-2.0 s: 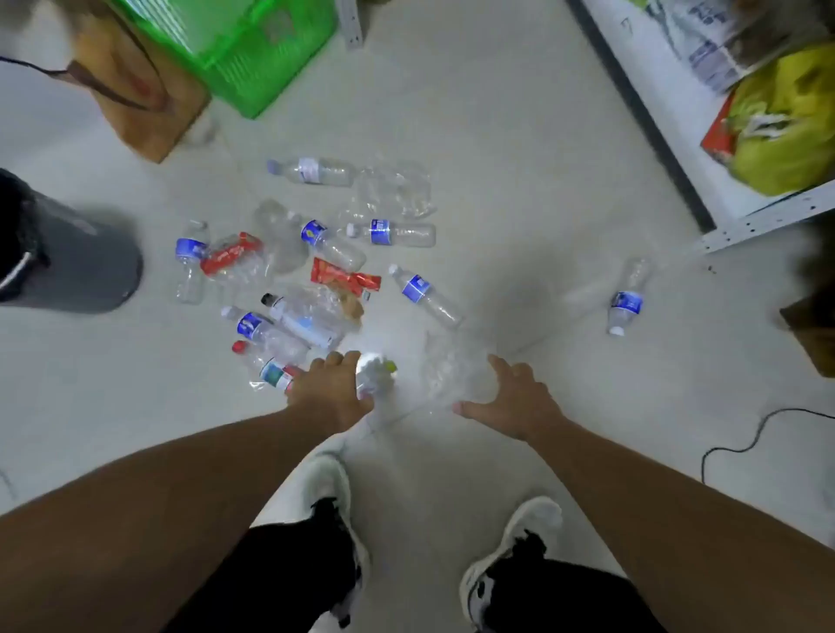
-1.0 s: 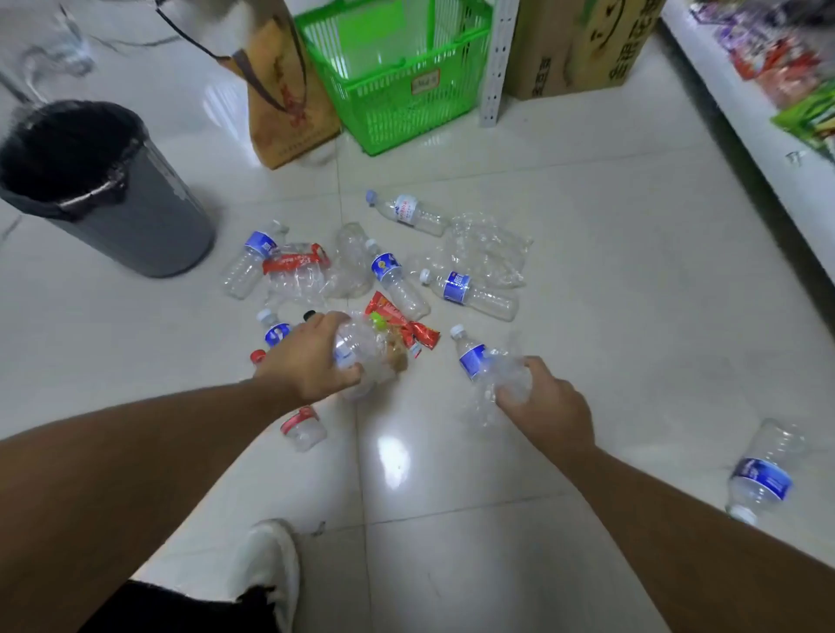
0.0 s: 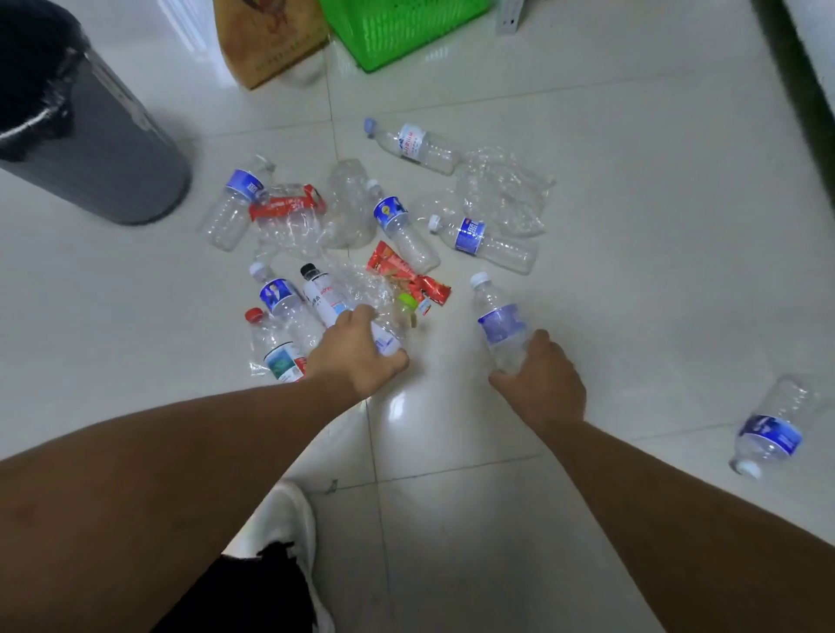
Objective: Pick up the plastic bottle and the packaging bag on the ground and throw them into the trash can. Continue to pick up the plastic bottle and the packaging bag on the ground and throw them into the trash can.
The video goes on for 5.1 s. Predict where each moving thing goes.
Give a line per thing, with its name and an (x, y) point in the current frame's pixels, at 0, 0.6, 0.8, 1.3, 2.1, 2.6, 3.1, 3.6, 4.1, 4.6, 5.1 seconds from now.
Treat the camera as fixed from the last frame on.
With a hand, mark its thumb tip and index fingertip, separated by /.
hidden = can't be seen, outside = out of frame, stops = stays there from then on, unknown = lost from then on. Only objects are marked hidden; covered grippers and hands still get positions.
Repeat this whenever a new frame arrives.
clear bottle with green cap: (374, 347) outside outside hidden outside outside hidden hidden hidden hidden hidden
thin clear plastic bag: (509, 346) (462, 276) (405, 197) (347, 141) outside (45, 83) (62, 107) stops
blue-label water bottle: (505, 333) (423, 180) (295, 7) outside outside outside hidden hidden hidden hidden hidden
left hand: (404, 352)/(377, 317) outside outside unknown
right hand: (492, 373)/(528, 356) (351, 290)/(467, 272) (125, 114)/(363, 113) outside outside outside outside outside/(227, 43) outside/(636, 81) (581, 36)/(711, 170) outside

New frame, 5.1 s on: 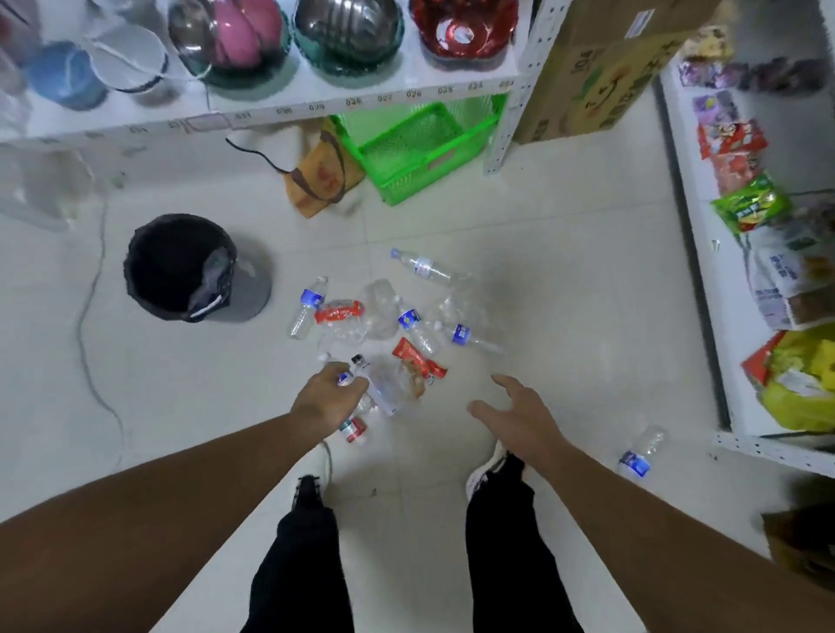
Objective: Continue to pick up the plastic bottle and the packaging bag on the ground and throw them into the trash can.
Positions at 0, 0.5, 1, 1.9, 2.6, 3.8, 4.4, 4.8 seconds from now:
white-label bottle with black cap: (378, 385) (378, 385) (371, 379) (372, 401) (412, 364) (392, 369) (288, 423) (276, 470)
clear bag with brown food residue: (408, 382) (408, 382) (408, 382) (414, 402) (471, 366) (440, 359) (336, 409) (319, 445)
blue-label water bottle: (470, 338) (470, 338) (466, 336) (489, 355) (534, 313) (481, 328) (413, 337) (364, 357)
crumpled clear packaging bag: (467, 308) (467, 308) (467, 308) (467, 308) (467, 308) (476, 311) (427, 361) (383, 389)
left hand: (361, 379)/(349, 369) (398, 416)/(374, 421) (391, 381)/(367, 391) (405, 403)/(382, 412) (460, 364)/(431, 373) (427, 362)/(407, 372) (314, 424)/(294, 437) (294, 464)/(280, 482)
right hand: (468, 402)/(489, 373) (501, 402)/(510, 372) (464, 363)/(474, 338) (485, 381)/(494, 358) (542, 333)/(552, 310) (484, 343)/(485, 324) (404, 372)/(411, 339) (356, 387)/(359, 356)

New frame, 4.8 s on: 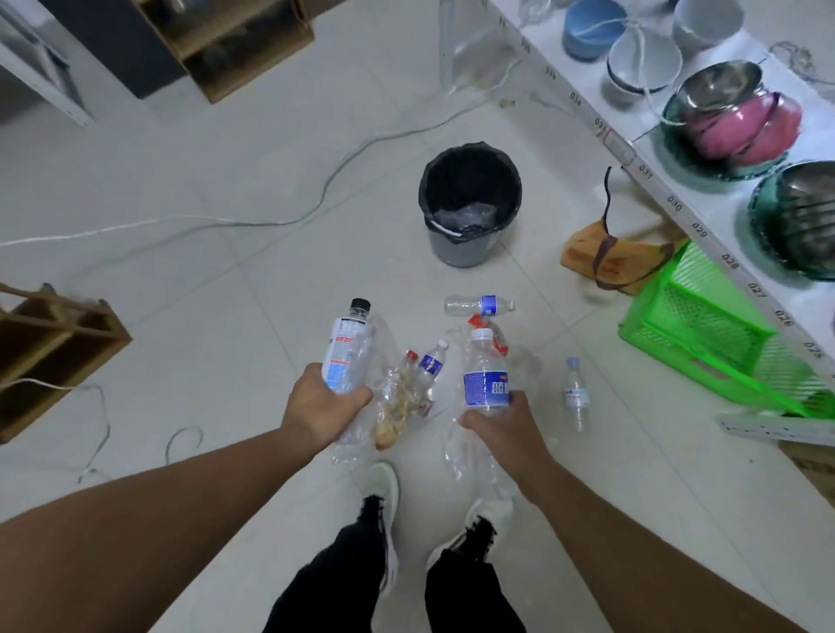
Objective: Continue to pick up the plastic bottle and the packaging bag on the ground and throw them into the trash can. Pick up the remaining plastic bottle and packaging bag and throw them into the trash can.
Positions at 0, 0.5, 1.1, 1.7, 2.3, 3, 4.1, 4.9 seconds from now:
white-label bottle with black cap: (343, 362) (323, 286) (312, 197) (404, 146) hidden hidden hidden hidden
clear bag with brown food residue: (390, 402) (353, 336) (329, 248) (421, 178) (472, 160) hidden hidden hidden
blue-label water bottle: (487, 402) (441, 348) (429, 265) (471, 228) (474, 195) (478, 134) hidden hidden
crumpled clear packaging bag: (472, 444) (443, 392) (429, 319) (446, 292) (456, 257) (466, 200) (470, 192) (470, 192)
left hand: (369, 390)/(345, 381) (340, 315)/(322, 309) (319, 226)/(306, 222) (412, 165)/(397, 167) (465, 147)/(455, 133) (427, 151)/(427, 145) (414, 289)/(418, 268) (368, 333)/(368, 307)
right hand: (462, 416)/(489, 401) (419, 363)/(454, 350) (403, 270)/(439, 269) (447, 225)/(484, 235) (456, 191)/(481, 207) (471, 180)/(464, 176) (429, 384)/(470, 394) (418, 419)/(460, 425)

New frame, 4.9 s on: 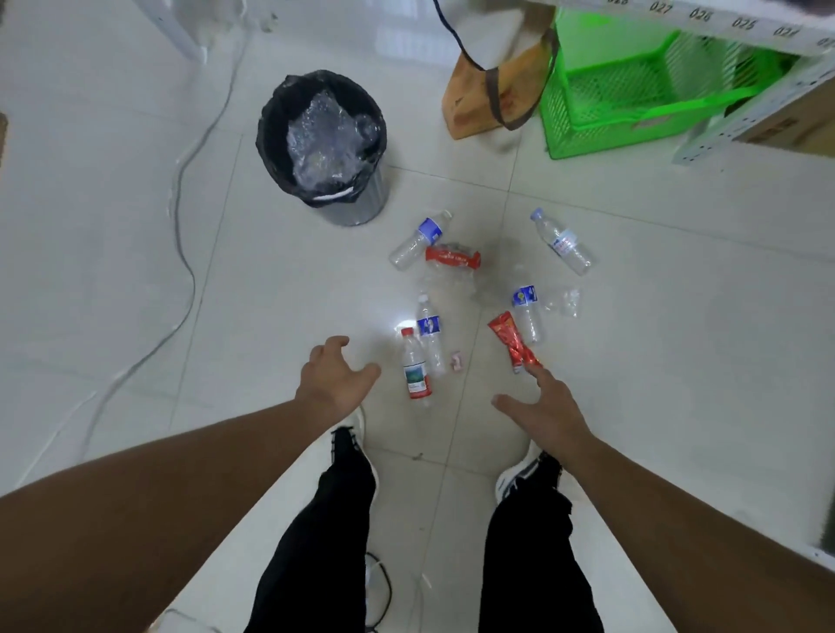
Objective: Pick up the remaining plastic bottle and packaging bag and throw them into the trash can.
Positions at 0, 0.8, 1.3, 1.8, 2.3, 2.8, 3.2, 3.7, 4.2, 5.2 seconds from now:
clear bottle with red cap: (415, 367) (415, 365) (400, 361) (376, 374) (322, 361) (321, 331) (315, 311) (259, 167) (295, 149) hidden
red snack wrapper: (513, 341) (507, 335) (513, 337) (535, 349) (456, 334) (430, 329) (431, 297) (403, 176) (353, 152) (337, 117)
blue-label water bottle: (431, 334) (431, 334) (431, 334) (431, 334) (431, 334) (431, 322) (430, 287) (381, 149) (307, 115) (302, 79)
left hand: (374, 363)/(346, 339) (428, 368)/(401, 350) (420, 365)/(387, 346) (402, 381)/(352, 353) (338, 365)/(307, 341) (334, 335)/(311, 318) (331, 315)/(301, 289) (280, 149)/(239, 120) (295, 107)/(266, 103) (340, 169)/(331, 154)
right hand: (493, 394)/(524, 362) (496, 364)/(510, 337) (515, 355)/(520, 347) (522, 376)/(543, 362) (447, 352)/(458, 346) (424, 348)/(440, 328) (418, 317)/(438, 290) (374, 182)/(401, 160) (313, 136)/(358, 130) (432, 218)/(466, 209)

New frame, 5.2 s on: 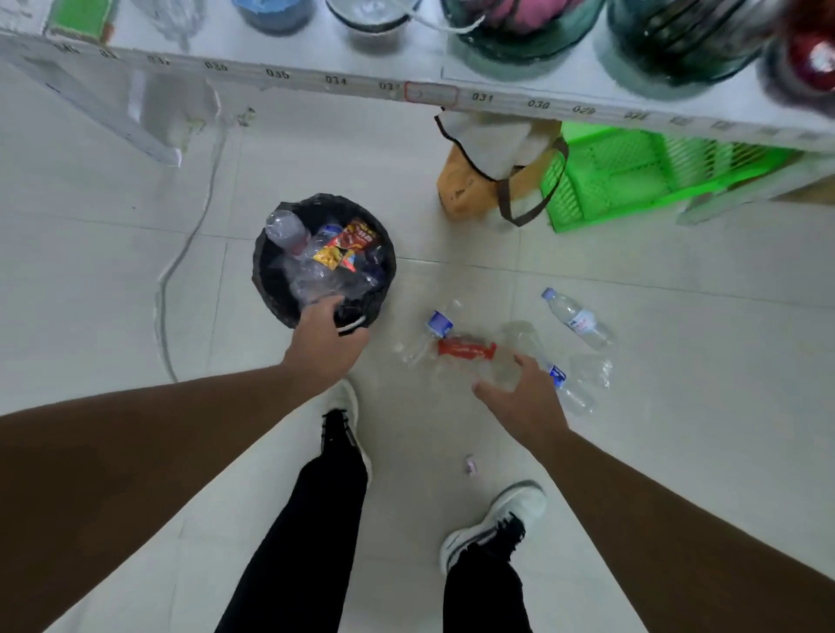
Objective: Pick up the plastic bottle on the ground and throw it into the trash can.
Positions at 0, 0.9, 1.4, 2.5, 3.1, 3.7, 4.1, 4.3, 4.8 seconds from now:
blue-label water bottle: (432, 332) (432, 332) (432, 332) (437, 329) (491, 350) (502, 364) (446, 353) (435, 340) (466, 358)
blue-label water bottle: (562, 384) (562, 384) (562, 384) (558, 394) (640, 451) (643, 462) (541, 396) (520, 377) (598, 417)
rounded clear plastic bag: (519, 346) (519, 346) (519, 346) (519, 346) (519, 346) (519, 346) (519, 346) (514, 365) (562, 418)
left hand: (362, 333)/(346, 307) (529, 419)/(495, 368) (489, 394)/(449, 342) (444, 352)/(422, 339) (508, 389)/(477, 372) (517, 405)/(490, 386) (452, 382)/(431, 365) (442, 366)/(420, 352) (477, 394)/(449, 374)
right hand: (473, 384)/(504, 357) (652, 502)/(685, 468) (588, 457)/(627, 429) (545, 404)/(565, 397) (624, 459)/(648, 450) (628, 469)/(640, 456) (526, 398)/(540, 393) (502, 375)/(517, 374) (577, 422)/(599, 407)

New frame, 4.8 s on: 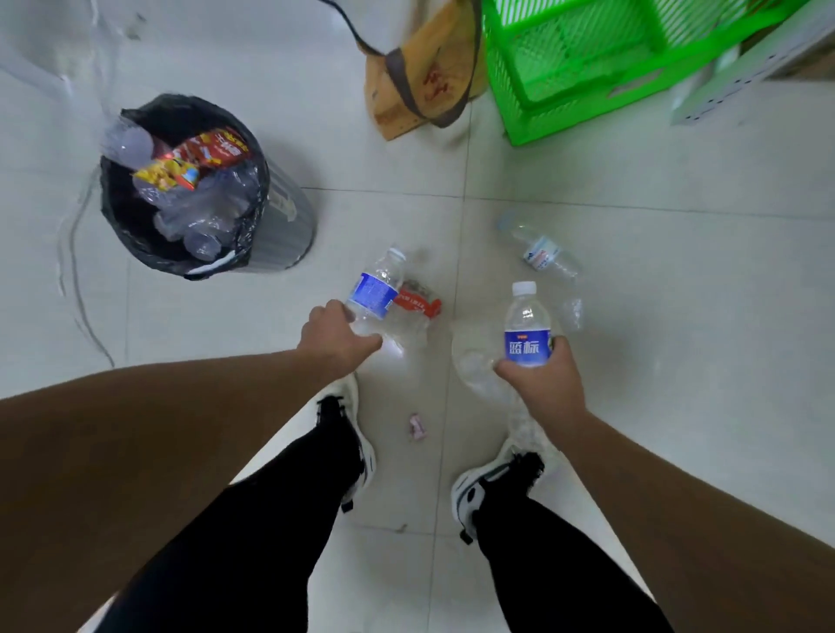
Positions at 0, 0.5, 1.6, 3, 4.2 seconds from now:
blue-label water bottle: (372, 298) (369, 302) (430, 289) outside (19, 132)
blue-label water bottle: (528, 363) (625, 401) (510, 323) outside (68, 156)
rounded clear plastic bag: (487, 365) (557, 378) (506, 339) (127, 243) (201, 176)
clear packaging bag with red band: (414, 309) (414, 309) (409, 307) outside (125, 246)
left hand: (377, 339)/(349, 317) (380, 357)/(342, 335) (445, 307)/(425, 298) outside (96, 167)/(85, 163)
right hand: (494, 368)/(528, 349) (571, 407)/(607, 395) (487, 329)/(511, 318) (84, 189)/(220, 157) (152, 164)/(197, 157)

